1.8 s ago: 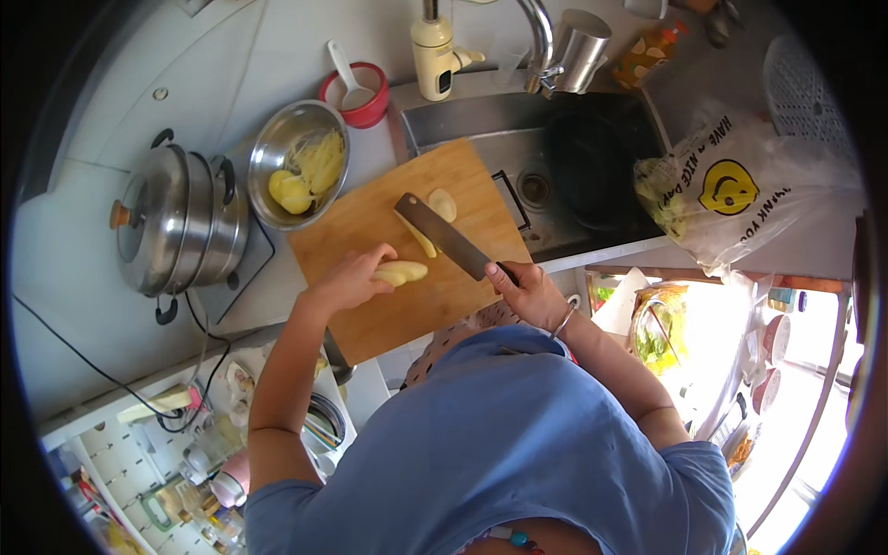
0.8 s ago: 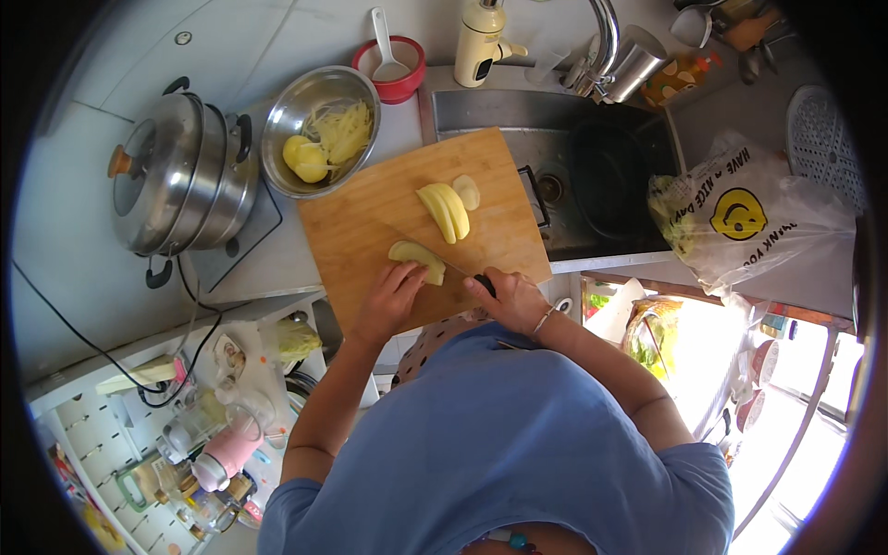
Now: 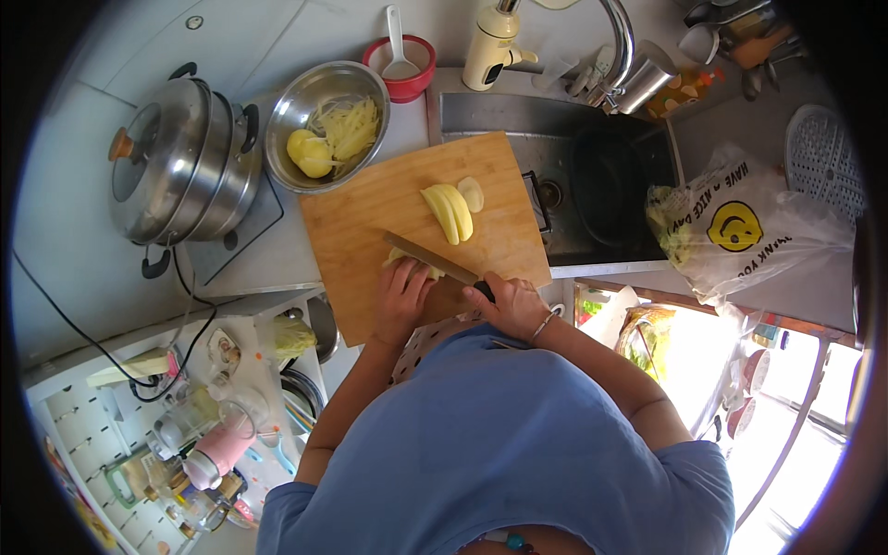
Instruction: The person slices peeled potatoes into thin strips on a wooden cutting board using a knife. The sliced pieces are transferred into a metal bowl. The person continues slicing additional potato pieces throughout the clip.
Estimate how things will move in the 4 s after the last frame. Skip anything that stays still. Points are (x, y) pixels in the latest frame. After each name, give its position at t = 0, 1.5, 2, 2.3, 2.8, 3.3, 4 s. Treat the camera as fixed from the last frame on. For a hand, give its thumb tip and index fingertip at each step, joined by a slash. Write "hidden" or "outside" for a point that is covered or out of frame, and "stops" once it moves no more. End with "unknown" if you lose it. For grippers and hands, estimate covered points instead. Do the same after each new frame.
cleaver with black handle: (437, 262) (417, 257) (419, 262) (417, 256) (416, 258) (419, 264) (425, 269)
right hand: (467, 292)/(488, 288) (446, 284)/(468, 284) (451, 288)/(470, 284) (445, 286)/(471, 285) (447, 288)/(468, 289) (454, 291)/(457, 282) (454, 293)/(474, 295)

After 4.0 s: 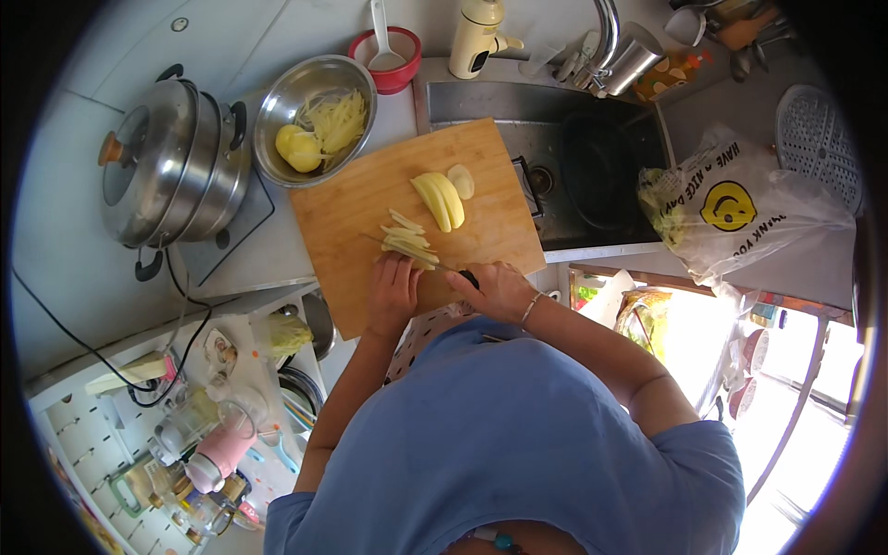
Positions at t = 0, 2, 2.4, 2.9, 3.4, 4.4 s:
cleaver with black handle: (419, 258) (436, 242) (432, 255) (429, 262) (420, 258) (415, 257)
left hand: (417, 270)/(413, 254) (398, 256)/(398, 243) (399, 264)/(407, 251) stops
right hand: (448, 280)/(469, 282) (467, 268)/(483, 288) (459, 275)/(483, 295) (452, 286)/(478, 295) (445, 280)/(468, 289) (443, 278)/(466, 290)

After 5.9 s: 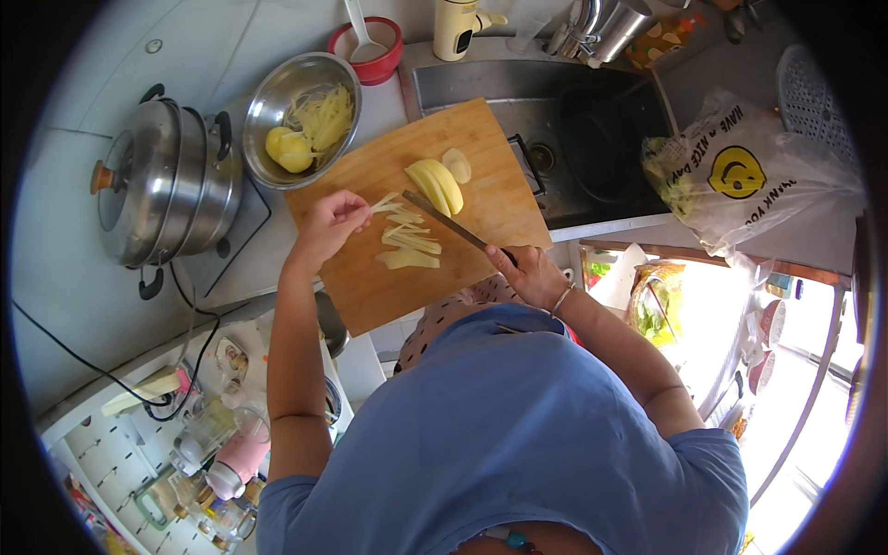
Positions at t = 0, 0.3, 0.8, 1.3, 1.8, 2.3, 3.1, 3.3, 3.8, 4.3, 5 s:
cleaver with black handle: (454, 226) (447, 228) (447, 228) (444, 249) (443, 267) (428, 262) (407, 258) (408, 261) (407, 262) (411, 265) (412, 268)
left hand: (367, 212)/(367, 211) (355, 222)/(355, 215) (349, 232)/(346, 228) (349, 234)/(343, 224) (396, 274)/(405, 262) (409, 269)/(407, 260) (403, 269)/(408, 262) (402, 269)/(407, 261) (399, 273)/(404, 264) stops
right hand: (488, 248)/(504, 270) (484, 250)/(498, 266) (483, 253)/(500, 269) (477, 269)/(501, 287) (475, 281)/(495, 291) (458, 284)/(484, 287) (439, 280)/(463, 276) (443, 284)/(470, 285) stops

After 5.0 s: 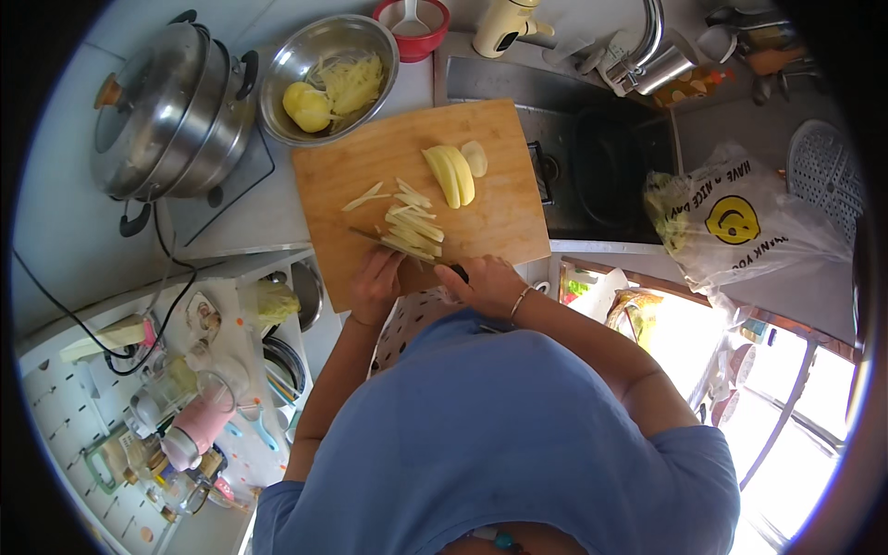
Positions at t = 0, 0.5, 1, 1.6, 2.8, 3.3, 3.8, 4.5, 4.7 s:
cleaver with black handle: (408, 251) (428, 256) (433, 256) (442, 250) (464, 215) (444, 230) (439, 243) (434, 249) (413, 186)
small bunch of potato strips: hidden hidden hidden hidden (458, 209) (447, 224) (440, 235) (427, 236) (405, 166)
left hand: (392, 260)/(402, 249) (400, 271)/(408, 260) (425, 268)/(429, 255) (428, 263)/(433, 251) (384, 204)/(379, 190) (359, 209)/(359, 205) (348, 198)/(353, 210) (412, 233)/(415, 194) (394, 183)/(402, 149)
right hand: (443, 272)/(461, 278) (452, 270)/(473, 281) (469, 276)/(489, 285) (472, 271)/(488, 282) (500, 248)/(515, 262) (482, 263)/(503, 264) (479, 276)/(502, 262) (466, 279)/(491, 252) (449, 222)/(484, 192)

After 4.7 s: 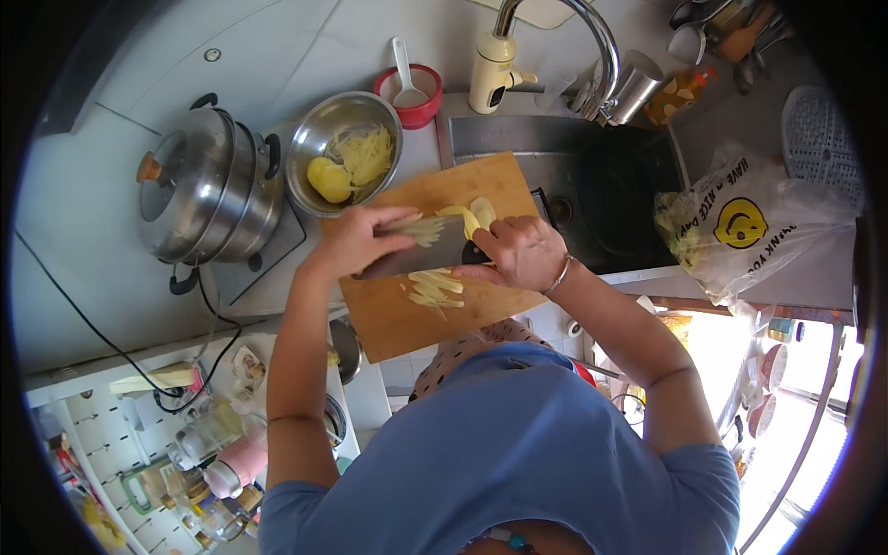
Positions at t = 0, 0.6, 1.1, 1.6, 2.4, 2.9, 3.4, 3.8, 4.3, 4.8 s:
cleaver with black handle: (427, 247) (468, 262) (547, 275) (494, 315) (428, 267) (432, 183) (487, 171) (536, 203) (523, 228) (470, 269)
potato slice cut into strips: (434, 287) (434, 287) (436, 274) (454, 276) (390, 187) (366, 151) stops
small bunch of potato strips: (422, 228) (366, 150) (366, 150) (366, 150) (366, 150) hidden hidden hidden hidden hidden
thick peeled potato slice: (465, 218) (465, 218) (465, 218) (465, 218) (465, 218) (465, 218) (465, 218) (465, 218) (434, 226) (409, 286)
peeled potato slice: hidden hidden hidden hidden hidden hidden hidden hidden (420, 234) (403, 289)
left hand: (411, 245)/(416, 213) (351, 198)/(357, 192) (446, 304)/(411, 244) (457, 296)/(442, 255) (400, 196)/(381, 171) (375, 162)/(371, 154) (389, 206)/(375, 198) (442, 225)/(469, 208) (416, 244)/(409, 220) (418, 300)/(402, 284)
right hand: (461, 276)/(491, 245) (498, 291)/(516, 309) (576, 298)/(560, 334) (521, 332)/(511, 367) (447, 267)/(458, 314) (459, 188)/(454, 231) (519, 187)/(515, 230) (567, 223)/(559, 263) (553, 248)/(551, 283) (504, 288)/(513, 297)

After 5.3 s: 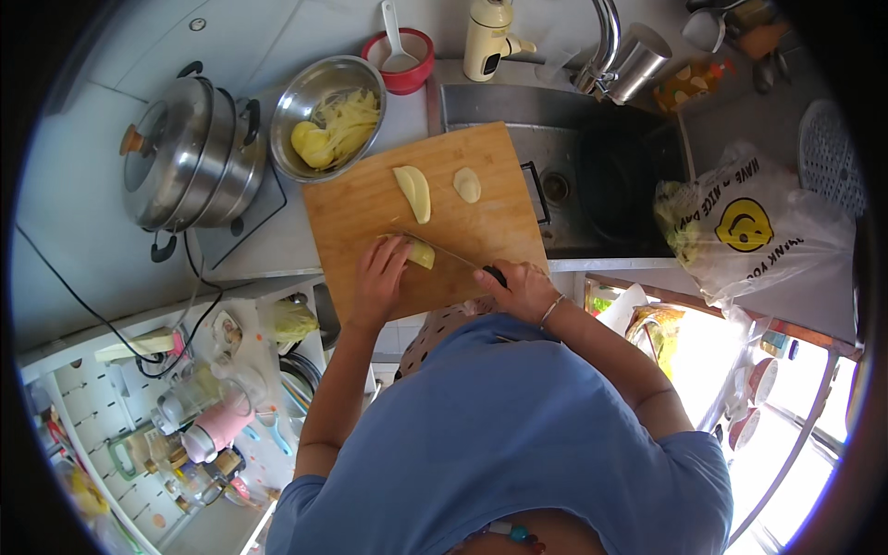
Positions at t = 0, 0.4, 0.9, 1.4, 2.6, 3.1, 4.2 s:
cleaver with black handle: (447, 253) (445, 247) (449, 249) (451, 268) (416, 270) (415, 267) (403, 267)
thick peeled potato slice: (415, 253) (414, 252) (414, 252) (416, 271) stops
peeled potato slice: (409, 257) (398, 245) (367, 223) stops
left hand: (403, 266)/(407, 246) (393, 253)/(399, 232) (396, 264)/(401, 236) (428, 293)/(426, 270) (426, 289)/(426, 276) (421, 288)/(424, 276) (419, 290)/(424, 275)
right hand: (477, 274)/(496, 278) (477, 270)/(493, 280) (482, 273)/(497, 281) (485, 291)/(503, 291) (452, 289)/(471, 286) (451, 285)/(473, 285) (442, 288)/(465, 285)

